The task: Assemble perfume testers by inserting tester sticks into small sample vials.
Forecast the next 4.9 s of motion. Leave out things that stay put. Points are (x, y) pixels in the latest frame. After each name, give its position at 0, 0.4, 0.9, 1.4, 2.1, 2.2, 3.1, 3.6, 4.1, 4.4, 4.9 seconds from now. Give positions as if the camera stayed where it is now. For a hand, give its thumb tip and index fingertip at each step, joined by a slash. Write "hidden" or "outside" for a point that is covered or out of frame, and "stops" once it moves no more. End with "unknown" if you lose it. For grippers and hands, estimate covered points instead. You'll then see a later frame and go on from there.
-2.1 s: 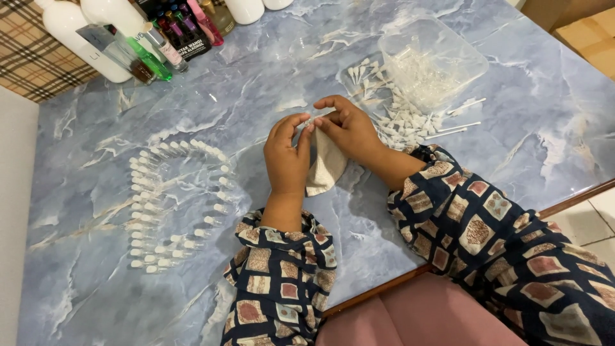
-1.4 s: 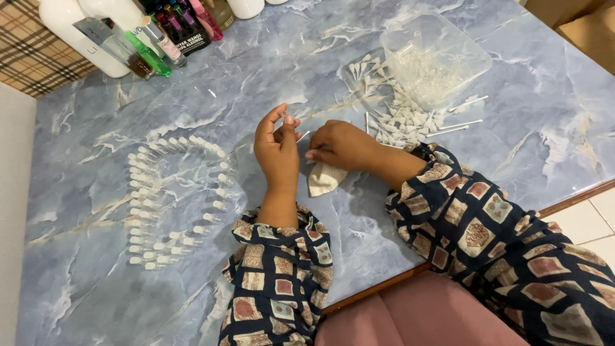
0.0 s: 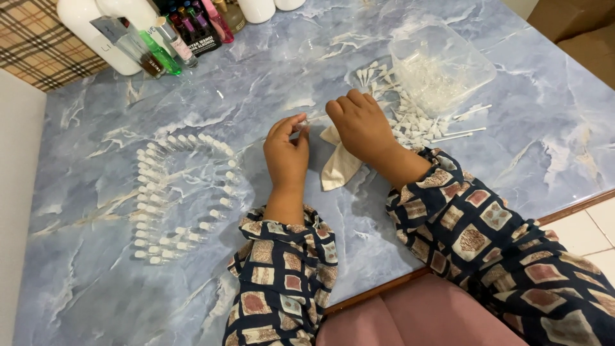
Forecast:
right hand: (335, 110)/(338, 117) (335, 116)/(334, 124) (328, 125)/(329, 128) (329, 124)/(330, 127) (330, 126)/(332, 126) (330, 122)/(332, 126) (328, 124)/(330, 126) (327, 123)/(332, 129) stops

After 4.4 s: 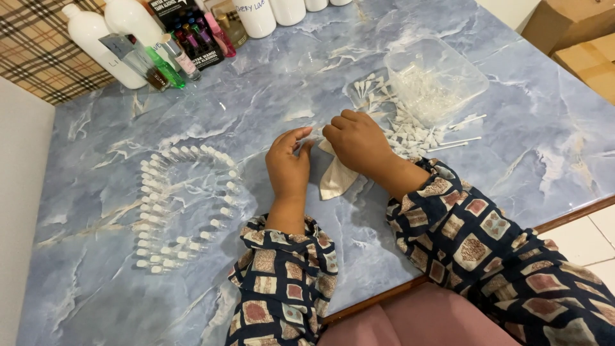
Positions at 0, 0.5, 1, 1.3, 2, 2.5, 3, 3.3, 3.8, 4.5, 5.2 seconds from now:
white cotton swab: (318, 137) (319, 139) (320, 137) (322, 144) (327, 160) stops
left hand: (313, 141)/(311, 129) (313, 143)/(311, 130) (310, 142)/(309, 128) (307, 143)/(304, 128) (315, 137)/(309, 123) (317, 143)/(309, 125) (319, 148)/(302, 123) (320, 151)/(298, 122) (370, 106)/(362, 78) (359, 105)/(359, 96) (369, 108)/(369, 98)
right hand: (330, 133)/(333, 138) (328, 134)/(332, 141) (336, 129)/(335, 134) (339, 138)/(339, 135) (328, 147)/(320, 131) (327, 151)/(322, 134) (327, 155)/(322, 143) (329, 154)/(325, 144) (390, 69)/(387, 60) (369, 109)/(359, 94) (370, 110)/(366, 90)

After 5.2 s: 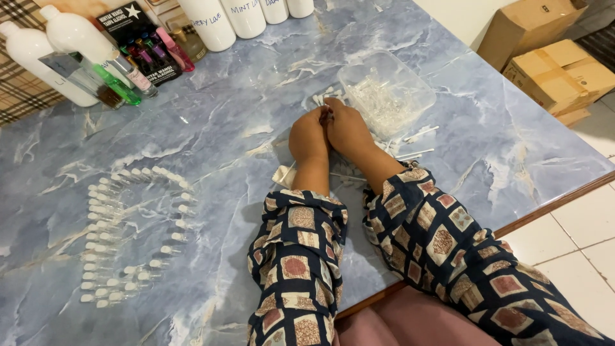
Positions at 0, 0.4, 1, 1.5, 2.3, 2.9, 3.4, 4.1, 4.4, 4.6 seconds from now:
white cotton swab: (288, 171) (288, 171) (288, 171) (288, 171) (288, 171) (286, 157) (276, 142) (276, 150) stops
translucent tester stick with cap: hidden hidden (281, 132) (280, 147) (274, 147) (266, 152) (261, 148) (262, 153) stops
left hand: (328, 119)/(329, 109) (330, 114)/(325, 99) (282, 141)/(274, 119) (282, 159)/(274, 137) (277, 158)/(264, 138) (266, 157)/(254, 139) (263, 155)/(255, 140) (264, 153)/(261, 145) stops
right hand: (331, 120)/(327, 101) (326, 111)/(321, 89) (289, 135)/(278, 121) (284, 149)/(275, 133) (284, 150)/(277, 141) (296, 156)/(289, 152) (290, 141)/(286, 141) (283, 146)/(285, 150) stops

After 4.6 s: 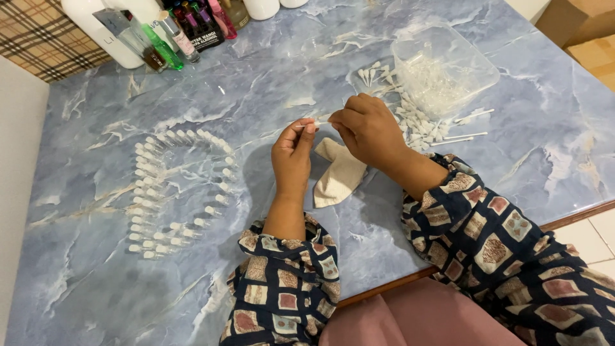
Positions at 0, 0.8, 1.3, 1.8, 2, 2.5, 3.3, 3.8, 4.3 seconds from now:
cream wiping cloth: (340, 174) (340, 174) (340, 174) (340, 174) (340, 174) (340, 174) (329, 148) (337, 155) (335, 159)
left hand: (312, 124)/(313, 120) (308, 125)/(310, 120) (309, 124)/(311, 120) (309, 125)/(310, 119) (309, 125)/(310, 119) (298, 126)/(302, 118) (315, 126)/(314, 122) (331, 131)/(329, 131) (329, 133)/(322, 134)
right hand: (333, 120)/(334, 121) (331, 124)/(333, 125) (333, 124)/(334, 126) (334, 124)/(333, 123) (334, 129)/(333, 127) (347, 131)/(346, 127) (335, 122)/(330, 118) (335, 123)/(336, 111) (333, 126)/(338, 94)

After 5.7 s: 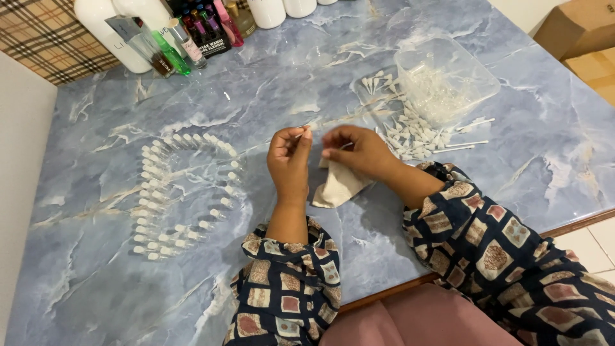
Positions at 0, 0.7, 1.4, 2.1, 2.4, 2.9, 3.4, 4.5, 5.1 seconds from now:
translucent tester stick with cap: (307, 129) (319, 111) (320, 108) (320, 104) (320, 102) (323, 112) (332, 107) (323, 112) (320, 109)
left hand: (309, 132)/(302, 131) (327, 140)/(310, 114) (322, 137)/(318, 126) (312, 120)/(313, 108) (317, 122)/(315, 110) (317, 123)/(303, 114) (320, 121)/(320, 105) (322, 123)/(319, 114) (322, 123)/(307, 111)
right hand: (325, 153)/(324, 140) (328, 112)/(326, 103) (322, 128)/(320, 124) (317, 128)/(319, 94) (321, 125)/(320, 90) (327, 114)/(324, 101) (322, 114)/(321, 91) (326, 126)/(314, 99) (323, 130)/(315, 98)

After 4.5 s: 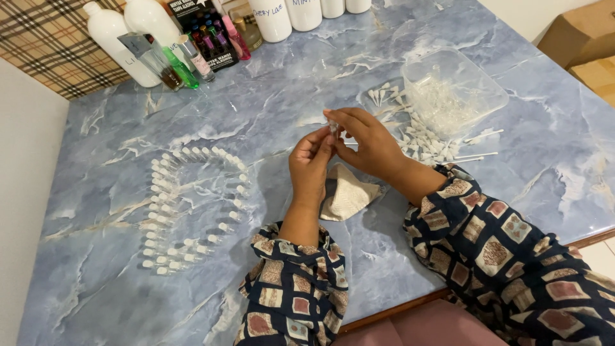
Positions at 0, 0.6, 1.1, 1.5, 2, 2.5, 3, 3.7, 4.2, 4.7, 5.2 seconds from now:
left hand: (331, 136)/(328, 126) (331, 136)/(316, 124) (316, 134)/(322, 123) (325, 136)/(330, 129) (327, 137)/(323, 129) (338, 142)/(327, 128) (323, 136)/(328, 127) (334, 139)/(325, 128) (334, 140)/(320, 124) stops

